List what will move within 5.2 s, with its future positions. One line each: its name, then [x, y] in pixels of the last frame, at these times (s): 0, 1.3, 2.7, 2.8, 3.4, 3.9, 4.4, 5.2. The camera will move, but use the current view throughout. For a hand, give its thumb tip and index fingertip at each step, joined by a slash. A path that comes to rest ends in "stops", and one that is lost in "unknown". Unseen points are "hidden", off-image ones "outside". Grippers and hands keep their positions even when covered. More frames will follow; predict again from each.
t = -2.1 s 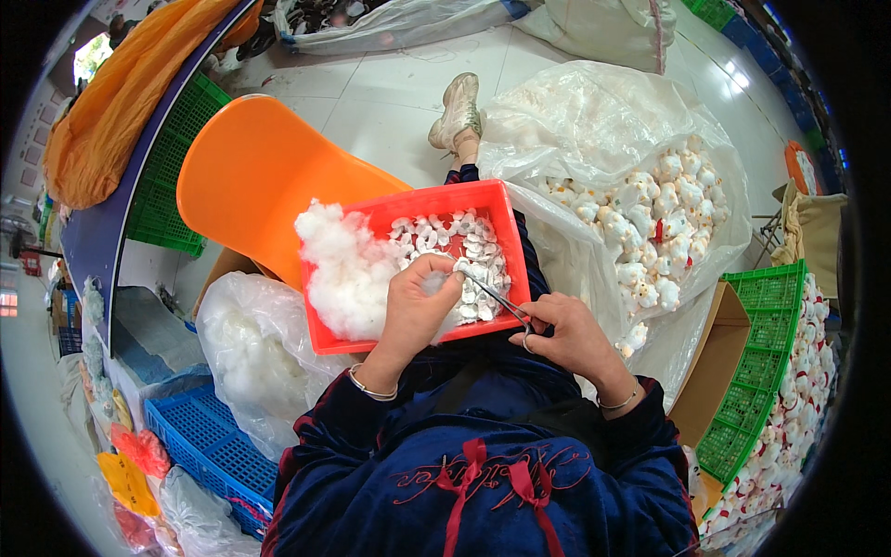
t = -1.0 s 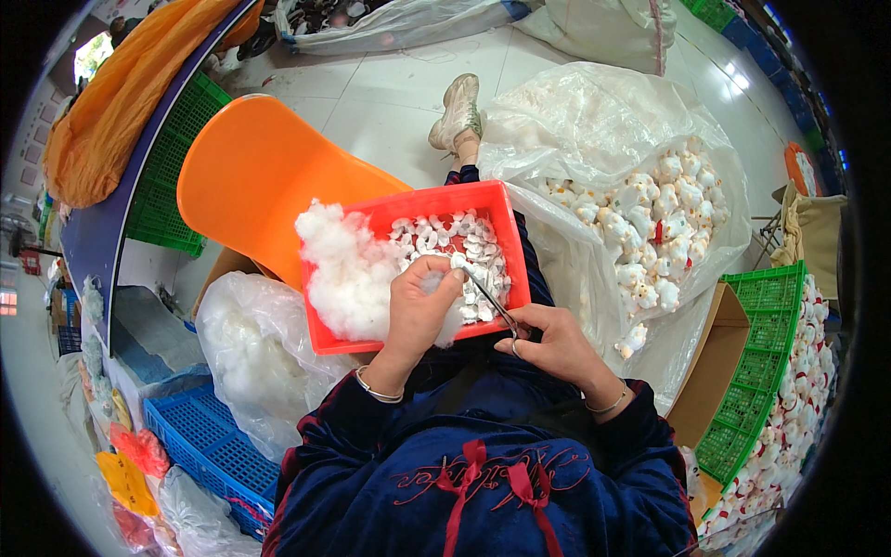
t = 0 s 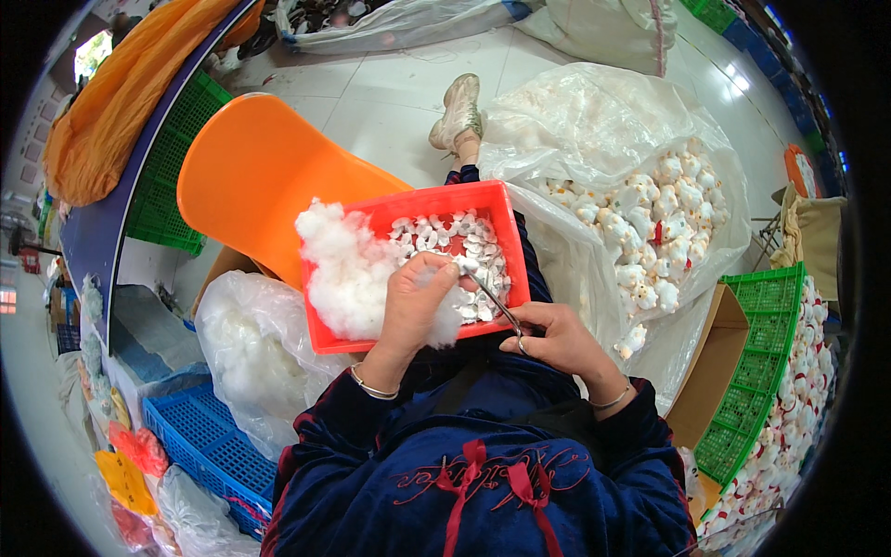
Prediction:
metal forceps: [500, 305] [510, 310] [518, 323] [522, 333] [520, 333] [524, 330] [513, 336] [525, 321]
small white fabric toy part: [461, 265] [465, 285] [488, 283] [494, 314] [470, 313] [473, 307] [464, 319] [452, 284]
small wad of white stuffing: [444, 322] [436, 307] [441, 335] [441, 347] [422, 342] hidden hidden [400, 323]
left hand: [453, 266]/[457, 266] [459, 294]/[460, 289] [485, 291]/[490, 282] [491, 318]/[499, 311] [472, 321]/[472, 316] [468, 318]/[470, 312] [453, 321]/[456, 310] [432, 283]/[441, 272]
right hand: [505, 349]/[505, 322] [523, 351]/[521, 322] [528, 359]/[525, 342] [528, 364]/[523, 348] [535, 367]/[533, 354] [536, 362]/[531, 352] [526, 368]/[524, 359] [549, 362]/[547, 353]

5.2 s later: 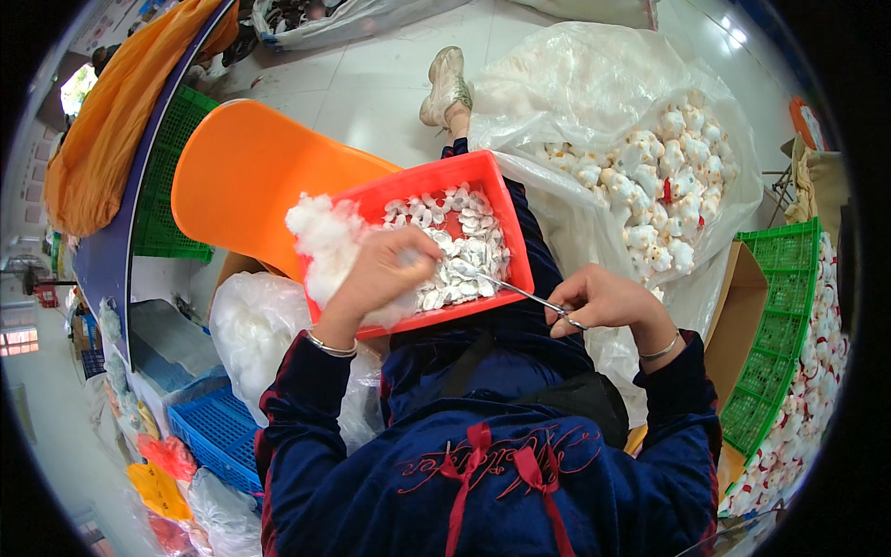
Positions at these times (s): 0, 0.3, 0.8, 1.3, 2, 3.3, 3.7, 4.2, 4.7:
metal forceps: [526, 294] [533, 286] [511, 270] [490, 278] [488, 277] [490, 270] [493, 265] [491, 266] [480, 298]
small white fabric toy part: [445, 262] [464, 255] [456, 237] [460, 237] [452, 229] [464, 243] [453, 226] [447, 227] [405, 205]
small wad of white stuffing: [397, 306] [413, 304] [430, 289] [453, 288] [442, 287] [454, 300] [435, 286] [436, 290] [426, 273]
left hand: [425, 263]/[434, 251] [454, 267]/[464, 246] [453, 242]/[450, 237] [462, 237]/[456, 233] [448, 232]/[454, 228] [456, 243]/[462, 239] [453, 235]/[454, 227] [447, 230]/[447, 231] [405, 208]/[412, 214]
right hand: [553, 336]/[552, 327] [556, 328]/[555, 315] [526, 323]/[535, 301] [482, 318]/[498, 313] [488, 324]/[489, 306] [487, 314]/[493, 298] [497, 308]/[507, 283] [500, 310]/[507, 281] [498, 329]/[495, 286]

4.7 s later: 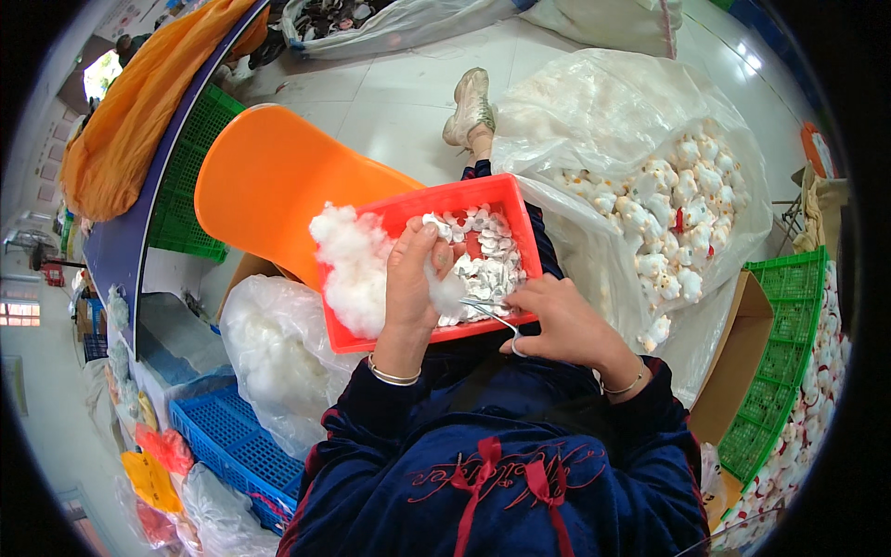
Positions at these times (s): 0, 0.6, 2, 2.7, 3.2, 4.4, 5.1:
metal forceps: [494, 317] [517, 277] [521, 276] [546, 263] [525, 279] [528, 279] [518, 276]
small white fabric toy part: [429, 223] [457, 245] [471, 250] [459, 249] [473, 256] stops
small wad of white stuffing: [445, 290] [480, 246] [498, 249] [485, 258] [491, 268] [491, 279] [482, 276]
left hand: [429, 226]/[435, 232] [460, 251]/[463, 240] [474, 256]/[482, 261] [459, 253]/[463, 250] [477, 265]/[480, 260] [468, 274]/[474, 267] [469, 261]/[467, 262]
right hand: [510, 348]/[510, 307] [537, 315]/[536, 285] [548, 317]/[541, 287] [577, 318]/[579, 260] [562, 312]/[551, 285] [560, 336]/[553, 270] [556, 307]/[548, 272]

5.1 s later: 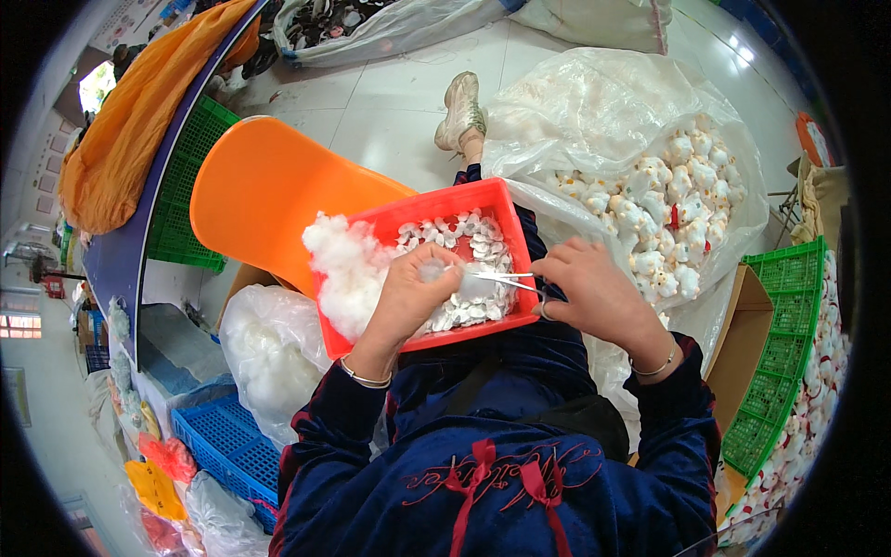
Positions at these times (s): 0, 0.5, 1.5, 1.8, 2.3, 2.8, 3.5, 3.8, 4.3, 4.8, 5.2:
small white fabric toy part: [461, 267] [451, 255] [452, 259] [451, 256] [442, 257] [456, 266] [456, 261] [442, 260] [458, 266] [451, 261] [459, 264]
small wad of white stuffing: [472, 281] [469, 264] [466, 271] [465, 266] [456, 266] [463, 273] [462, 269] [449, 267] [460, 273] stops
left hand: [458, 266]/[457, 268] [451, 261]/[454, 256] [451, 261]/[451, 261] [446, 259]/[449, 259] [440, 257]/[444, 256] [452, 267]/[456, 264] [455, 266]/[457, 263] [444, 260]/[446, 256] [452, 266]/[457, 261] [445, 267]/[448, 257] [451, 269]/[455, 261]
right hand: [547, 310]/[538, 275] [547, 303]/[540, 276] [545, 297]/[538, 266] [546, 301]/[540, 271] [527, 333]/[529, 269] [539, 314]/[531, 280] [539, 315]/[531, 286] [538, 306]/[534, 256] [538, 312]/[532, 281] [543, 311]/[535, 266] [542, 317]/[533, 289]

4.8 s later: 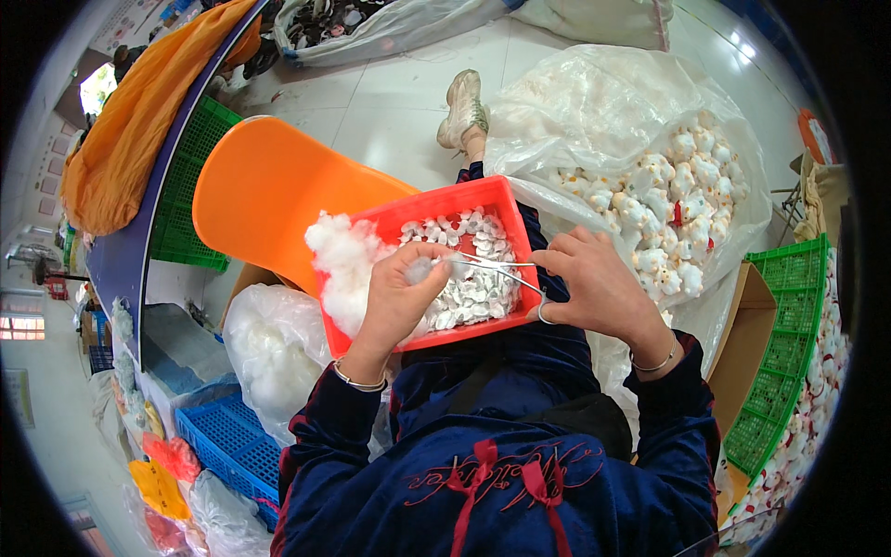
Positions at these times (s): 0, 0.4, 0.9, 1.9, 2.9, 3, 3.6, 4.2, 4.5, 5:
metal forceps: [507, 270] [507, 279] [498, 282] [482, 306] [485, 257] [484, 257] [501, 263] [503, 262] [507, 258] [522, 254]
small white fabric toy part: [454, 259] [462, 262] [445, 255] [457, 242] [439, 227] [439, 227] [454, 238] [450, 243] [452, 241] [452, 250]
left hand: [448, 265]/[451, 256] [454, 268]/[458, 259] [437, 256]/[440, 253] [455, 253]/[454, 234] [439, 234]/[434, 226] [440, 233]/[435, 227] [451, 243]/[457, 234] [449, 248]/[449, 234] [450, 250]/[451, 237] [445, 245]/[450, 245]
right hand: [547, 309]/[538, 264] [545, 315]/[537, 286] [520, 335]/[524, 274] [468, 338]/[480, 336] [507, 305]/[516, 271] [505, 305]/[514, 274] [531, 297]/[528, 264] [539, 302]/[536, 254] [544, 299]/[539, 266] [553, 293]/[549, 247]

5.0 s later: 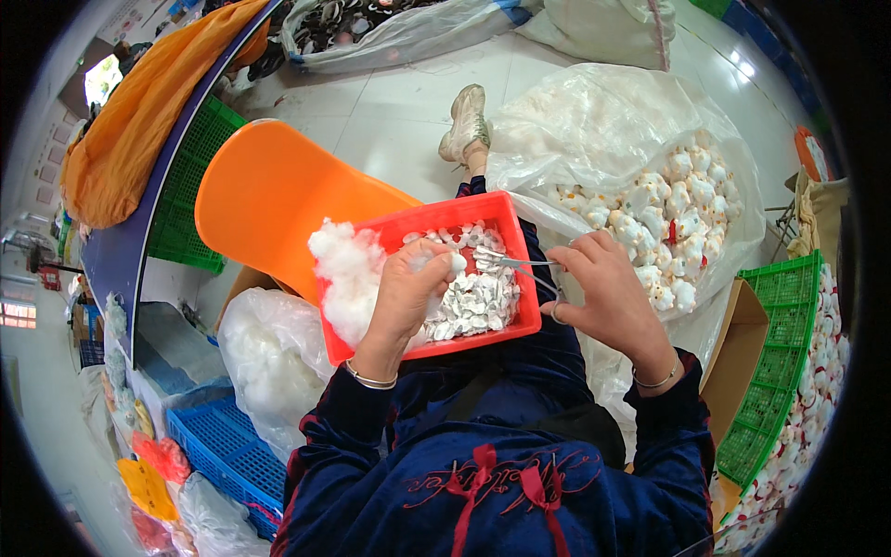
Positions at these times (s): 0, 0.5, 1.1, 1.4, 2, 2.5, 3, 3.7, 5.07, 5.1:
metal forceps: [523, 267] [504, 281] [502, 276] [512, 279] [506, 279] [500, 281] [496, 280] [495, 276] [525, 283] [526, 277]
small white fabric toy part: [455, 262] [464, 264] [456, 262] [462, 263] [451, 258] [450, 254] [457, 246] [453, 246] [417, 241] [428, 250]
left hand: [448, 256]/[453, 257] [460, 263]/[464, 263] [448, 257]/[455, 255] [458, 264]/[464, 258] [456, 268]/[463, 250] [453, 264]/[461, 248] [462, 257]/[463, 246] [452, 254]/[454, 241] [432, 261]/[429, 243] [428, 263]/[422, 243]
right hand: [552, 306]/[549, 261] [542, 316]/[537, 289] [539, 314]/[533, 263] [549, 316]/[544, 283] [537, 323]/[536, 287] [528, 324]/[528, 286] [503, 325]/[516, 306] [515, 322]/[522, 290] [519, 327]/[523, 300] [527, 323]/[531, 298]

